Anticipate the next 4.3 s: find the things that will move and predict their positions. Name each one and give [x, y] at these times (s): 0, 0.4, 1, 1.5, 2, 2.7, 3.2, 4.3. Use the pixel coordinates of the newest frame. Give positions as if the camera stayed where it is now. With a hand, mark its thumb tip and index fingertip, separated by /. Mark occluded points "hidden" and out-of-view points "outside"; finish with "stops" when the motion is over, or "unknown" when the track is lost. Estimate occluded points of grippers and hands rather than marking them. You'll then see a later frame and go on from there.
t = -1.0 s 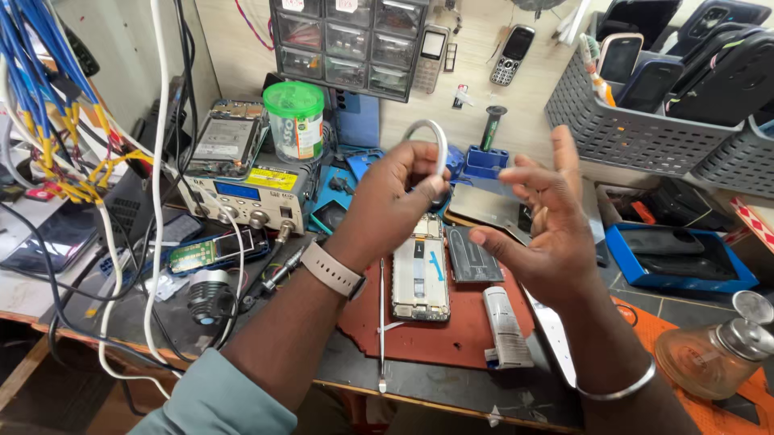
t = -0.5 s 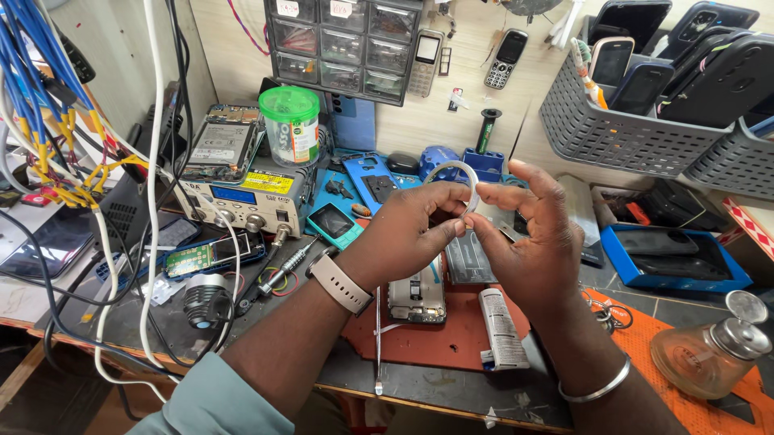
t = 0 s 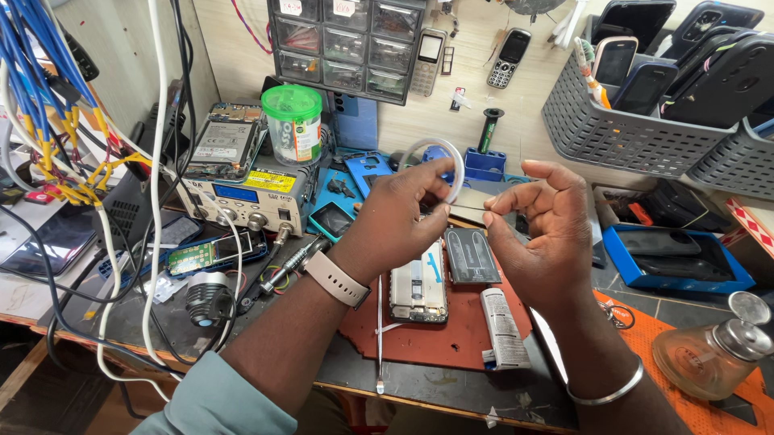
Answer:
thin white tape roll: [433, 170] [440, 179] [452, 192] [431, 165] [470, 176] [443, 178] [474, 181] [469, 182]
narrow strip of tape: hidden hidden hidden [575, 102] [568, 109] [561, 112] [610, 117] [600, 105]
left hand: [446, 210]/[455, 161] [456, 218]/[464, 170] [461, 223]/[463, 209] [440, 192]/[446, 157] [472, 221]/[472, 167] [433, 177]/[435, 163] [471, 217]/[481, 196] [470, 229]/[480, 208]
right hand: [489, 219]/[527, 166] [467, 229]/[513, 169] [476, 224]/[505, 177] [473, 237]/[552, 141] [474, 239]/[551, 136] [542, 258]/[556, 130] [481, 217]/[582, 143] [484, 217]/[580, 131]

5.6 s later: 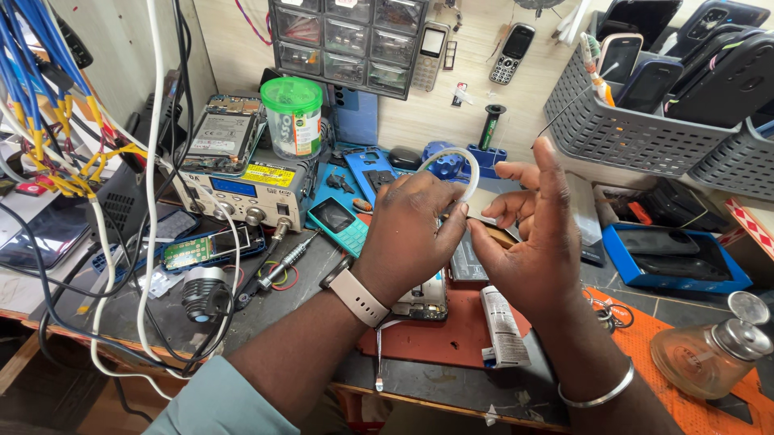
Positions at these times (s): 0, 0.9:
right hand: [472, 224]/[546, 140] [479, 215]/[507, 166]

